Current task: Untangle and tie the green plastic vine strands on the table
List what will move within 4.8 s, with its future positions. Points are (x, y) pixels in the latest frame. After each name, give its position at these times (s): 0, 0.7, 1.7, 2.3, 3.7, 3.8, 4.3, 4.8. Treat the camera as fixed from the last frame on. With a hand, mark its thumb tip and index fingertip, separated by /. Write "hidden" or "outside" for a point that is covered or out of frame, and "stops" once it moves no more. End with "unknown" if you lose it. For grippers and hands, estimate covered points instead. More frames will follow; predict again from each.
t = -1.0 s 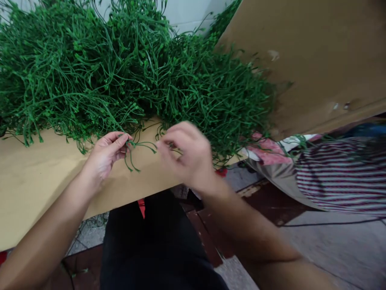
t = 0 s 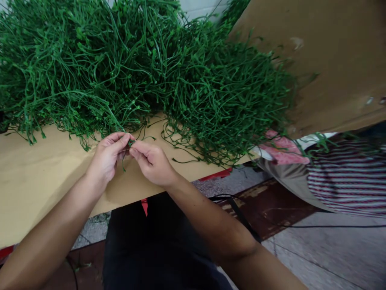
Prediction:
bunch of green plastic vine strands: hidden hidden hidden (135, 137) (129, 143) (131, 144) stops
left hand: (131, 132)/(128, 137) (137, 132)/(138, 137) (126, 130)/(125, 137) (127, 143)/(116, 158) (137, 130)/(125, 138) (139, 132)/(127, 140) (141, 137)/(129, 146) (138, 135)/(128, 146)
right hand: (130, 155)/(134, 166) (224, 97)/(224, 99) (127, 177)/(138, 187) (142, 126)/(136, 125) (140, 137)/(138, 130) (144, 132)/(142, 123) (141, 139)/(141, 141) (141, 127)/(141, 136)

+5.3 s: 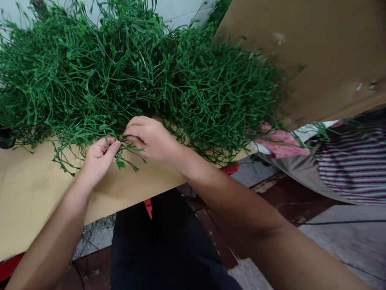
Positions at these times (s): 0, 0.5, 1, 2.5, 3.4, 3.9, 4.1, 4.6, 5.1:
bunch of green plastic vine strands: (122, 150) (126, 148) (122, 152) (114, 151) (122, 151) (124, 152) (125, 152) (126, 156) (125, 155)
left hand: (125, 142)/(115, 151) (129, 145)/(120, 155) (125, 141)/(118, 150) (115, 137)/(110, 147) (123, 145)/(119, 150) (125, 148)/(119, 154) (125, 148)/(121, 154) (127, 157)/(125, 161) (128, 152)/(123, 157)
right hand: (129, 136)/(126, 143) (132, 134)/(136, 140) (206, 61)/(207, 66) (222, 36)/(207, 47) (129, 147)/(135, 154) (130, 146)/(133, 152) (130, 144)/(135, 149) (134, 155)/(141, 162) (128, 150)/(131, 157)

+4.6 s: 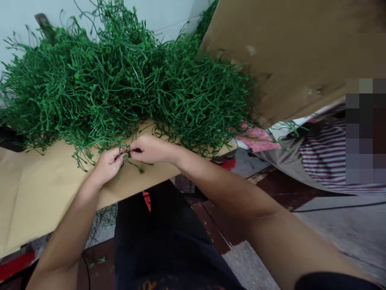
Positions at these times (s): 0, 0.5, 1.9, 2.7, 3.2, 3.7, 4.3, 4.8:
bunch of green plastic vine strands: (125, 155) (125, 154) (122, 158) (120, 162) (116, 162) (118, 166) (113, 163) (118, 163)
left hand: (126, 155)/(125, 159) (127, 151)/(123, 156) (125, 154)/(117, 158) (121, 152)/(118, 162) (115, 148)/(116, 160) (120, 155)/(119, 166) (110, 151)/(111, 158) (120, 151)/(119, 154)
right hand: (132, 154)/(138, 160) (128, 149)/(130, 155) (198, 82)/(198, 76) (120, 151)/(127, 160) (122, 145)/(127, 157) (125, 142)/(132, 151) (111, 154)/(122, 160) (117, 158)/(127, 165)

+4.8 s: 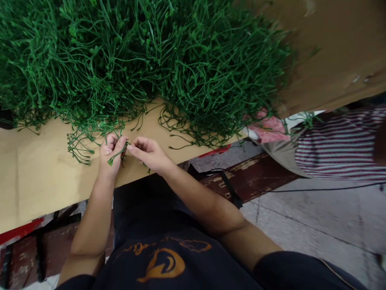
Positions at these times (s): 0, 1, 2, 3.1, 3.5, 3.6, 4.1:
bunch of green plastic vine strands: (124, 151) (126, 148) (117, 145) (123, 147) (120, 143) (123, 142) (129, 140)
left hand: (127, 137)/(124, 140) (129, 139)/(127, 138) (119, 134)/(114, 139) (123, 132)/(118, 140) (120, 130)/(116, 134) (124, 131)/(119, 135) (135, 133)/(128, 137)
right hand: (126, 147)/(133, 152) (128, 146)/(137, 149) (125, 144)/(131, 148) (130, 157)/(139, 166) (157, 154)/(156, 164) (190, 109)/(185, 120) (148, 126)/(149, 109)

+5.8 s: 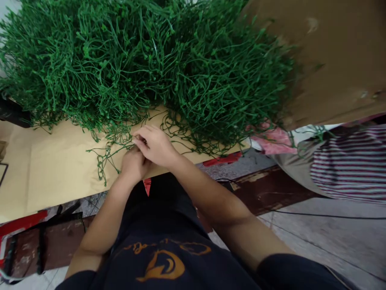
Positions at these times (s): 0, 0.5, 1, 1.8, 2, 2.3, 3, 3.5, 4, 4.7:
tangled cluster of green plastic vine strands: (110, 155) (103, 163) (90, 154) (119, 164) (119, 167) (125, 171) (118, 174) (128, 174) (135, 171) (156, 193)
left hand: (150, 157)/(149, 153) (126, 166)/(123, 156) (93, 155)/(97, 158) (118, 167)/(120, 163) (120, 165)/(120, 166) (126, 172)/(125, 175) (120, 166)/(124, 167) (132, 171)/(133, 182) (138, 168)/(137, 182) (156, 186)/(152, 200)
right hand: (134, 140)/(133, 138) (127, 163)/(128, 164) (126, 178)/(128, 179) (126, 167)/(127, 172) (127, 170)/(126, 173) (135, 157)/(133, 145) (138, 157)/(137, 141) (143, 153)/(133, 143) (144, 164)/(140, 163) (264, 66)/(243, 100)

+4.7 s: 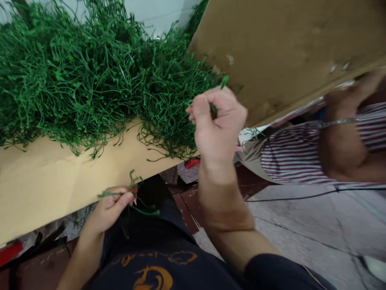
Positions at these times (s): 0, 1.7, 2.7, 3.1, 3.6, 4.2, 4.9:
tangled cluster of green plastic vine strands: (131, 198) (119, 178) (124, 179) (127, 173) (125, 175) (121, 178) (120, 180)
left hand: (132, 192)/(131, 207) (119, 173)/(119, 175) (127, 173)/(124, 189) (131, 168)/(128, 179) (128, 169)/(130, 183) (119, 168)/(121, 178) (121, 168)/(124, 176)
right hand: (190, 91)/(185, 114) (154, 128)/(152, 135) (186, 65)/(198, 55) (127, 166)/(129, 170) (130, 145)/(144, 151) (159, 118)/(155, 114) (130, 157)/(137, 166)

